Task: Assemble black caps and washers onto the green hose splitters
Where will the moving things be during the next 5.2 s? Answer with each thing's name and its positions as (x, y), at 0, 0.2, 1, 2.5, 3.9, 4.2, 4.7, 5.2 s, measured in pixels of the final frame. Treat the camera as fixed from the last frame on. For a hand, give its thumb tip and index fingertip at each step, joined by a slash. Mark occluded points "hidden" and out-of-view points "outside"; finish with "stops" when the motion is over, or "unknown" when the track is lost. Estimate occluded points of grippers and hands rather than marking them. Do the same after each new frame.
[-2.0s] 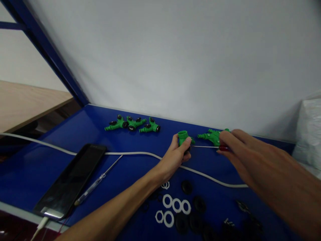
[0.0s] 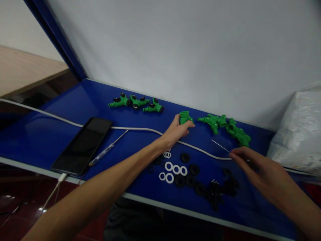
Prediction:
green hose splitter: (185, 118) (187, 117) (191, 118) (197, 125) (197, 124) (194, 124) (195, 105) (166, 190)
red-handled screwdriver: (229, 151) (245, 171) (232, 168) (228, 124) (216, 133) (216, 135) (248, 163) (247, 194)
small black valve cap: hidden hidden hidden (212, 127) (205, 124) hidden hidden hidden
left hand: (197, 124)/(189, 118) (196, 125)/(190, 119) (196, 123)/(193, 120) (196, 113)/(201, 124) (200, 115)/(201, 128) (210, 132)/(204, 127) (206, 109)/(203, 107) (158, 198)/(163, 183)
right hand: (233, 155)/(228, 156) (250, 175)/(248, 177) (225, 172)/(223, 167) (216, 126)/(207, 125) (209, 131)/(204, 122) (210, 135)/(205, 124) (234, 158)/(227, 154) (236, 186)/(226, 184)

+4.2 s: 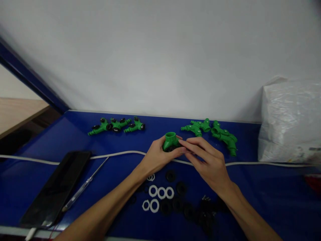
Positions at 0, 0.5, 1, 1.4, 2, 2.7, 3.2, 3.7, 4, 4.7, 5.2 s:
green hose splitter: (171, 141) (156, 130) (140, 234) outside (143, 216) (178, 167) (177, 169) (175, 165) (174, 166) (171, 176) (173, 168)
red-handled screwdriver: (191, 151) (227, 179) (239, 214) (214, 194) (202, 190) (236, 175) (225, 188) (219, 187) (211, 185) (210, 179) (210, 182)
small black valve cap: hidden hidden hidden hidden hidden hidden hidden hidden hidden (183, 186) (186, 178)
left hand: (186, 148)/(182, 142) (163, 134)/(167, 128) outside/(140, 223) outside (143, 231)/(154, 209) (189, 167)/(180, 157) (187, 168)/(183, 161) (190, 165)/(184, 160) (185, 163)/(182, 159) (181, 175)/(172, 169) (183, 168)/(174, 162)
right hand: (186, 151)/(178, 142) (213, 175)/(205, 171) (226, 206)/(217, 204) (210, 197)/(200, 192) (199, 193)/(200, 199) (217, 169)/(205, 164) (198, 177)/(192, 173) (196, 174)/(191, 170) (195, 176)/(189, 172) (189, 181)/(184, 169) (194, 179)/(186, 168)

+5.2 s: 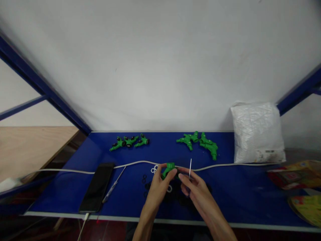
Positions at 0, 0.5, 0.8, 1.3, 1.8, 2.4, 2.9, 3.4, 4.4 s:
green hose splitter: (170, 169) (174, 167) (172, 165) (169, 166) (166, 164) (165, 165) (165, 165) (166, 165) (168, 162)
small black valve cap: (177, 174) (181, 172) (179, 170) (177, 170) (171, 169) (171, 168) (171, 167) (172, 168) (174, 166)
left hand: (175, 168)/(171, 165) (178, 177)/(169, 158) (177, 166)/(169, 155) (172, 160)/(170, 153) (169, 157)/(170, 154) (168, 159)/(167, 153) (168, 159)/(168, 154) (170, 164)/(166, 153) (155, 159)/(167, 152)
right hand: (180, 173)/(177, 169) (184, 170)/(181, 167) (183, 169)/(181, 168) (178, 169)/(176, 165) (191, 181)/(186, 174) (193, 184)/(184, 175) (193, 183)/(184, 175) (193, 187)/(188, 177) (205, 194)/(190, 172)

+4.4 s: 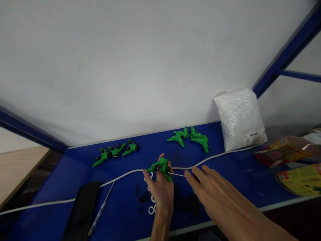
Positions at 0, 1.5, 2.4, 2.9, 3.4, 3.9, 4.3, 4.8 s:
green hose splitter: (161, 167) (163, 156) (159, 156) (160, 163) (162, 167) stops
red-handled screwdriver: (188, 177) (185, 162) (184, 164) (186, 169) (187, 172) (185, 172) (186, 171) (182, 172)
small black valve cap: (168, 171) (170, 159) (166, 157) (168, 167) (171, 171) stops
left hand: (146, 168)/(159, 156) (149, 154)/(162, 146) (146, 155)/(157, 146) (155, 160)/(159, 150) (154, 164)/(162, 155) stops
right hand: (203, 198)/(185, 176) (199, 167)/(183, 164) (201, 173)/(184, 170) (208, 183)/(187, 177) (208, 182)/(187, 175) (210, 182)/(185, 172) (203, 175)/(186, 173) (196, 173)/(181, 175)

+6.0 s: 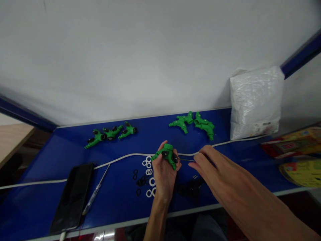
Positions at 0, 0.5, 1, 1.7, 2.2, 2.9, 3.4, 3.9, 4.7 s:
green hose splitter: (166, 153) (164, 154) (164, 155) (163, 156) (164, 157) (162, 157) (163, 158) stops
red-handled screwdriver: (197, 161) (197, 163) (196, 162) (197, 165) (197, 165) (195, 165) (199, 168) (200, 170) (201, 172)
small black valve cap: (175, 158) (173, 159) (172, 159) (172, 161) (173, 161) (170, 161) (172, 163) stops
left hand: (161, 151)/(165, 142) (159, 152)/(164, 143) (159, 153)/(163, 144) (158, 154)/(163, 144) (159, 155)/(163, 145) (159, 155)/(160, 144) (164, 157)/(162, 146) (165, 159)/(161, 147) (166, 160)/(162, 147)
right hand: (218, 171)/(192, 167) (215, 167)/(195, 165) (207, 166)/(193, 168) (209, 167)/(194, 166) (204, 167)/(194, 167) (208, 171)/(188, 161) (203, 169)/(197, 168) (209, 172)/(199, 174) (205, 175)/(198, 176)

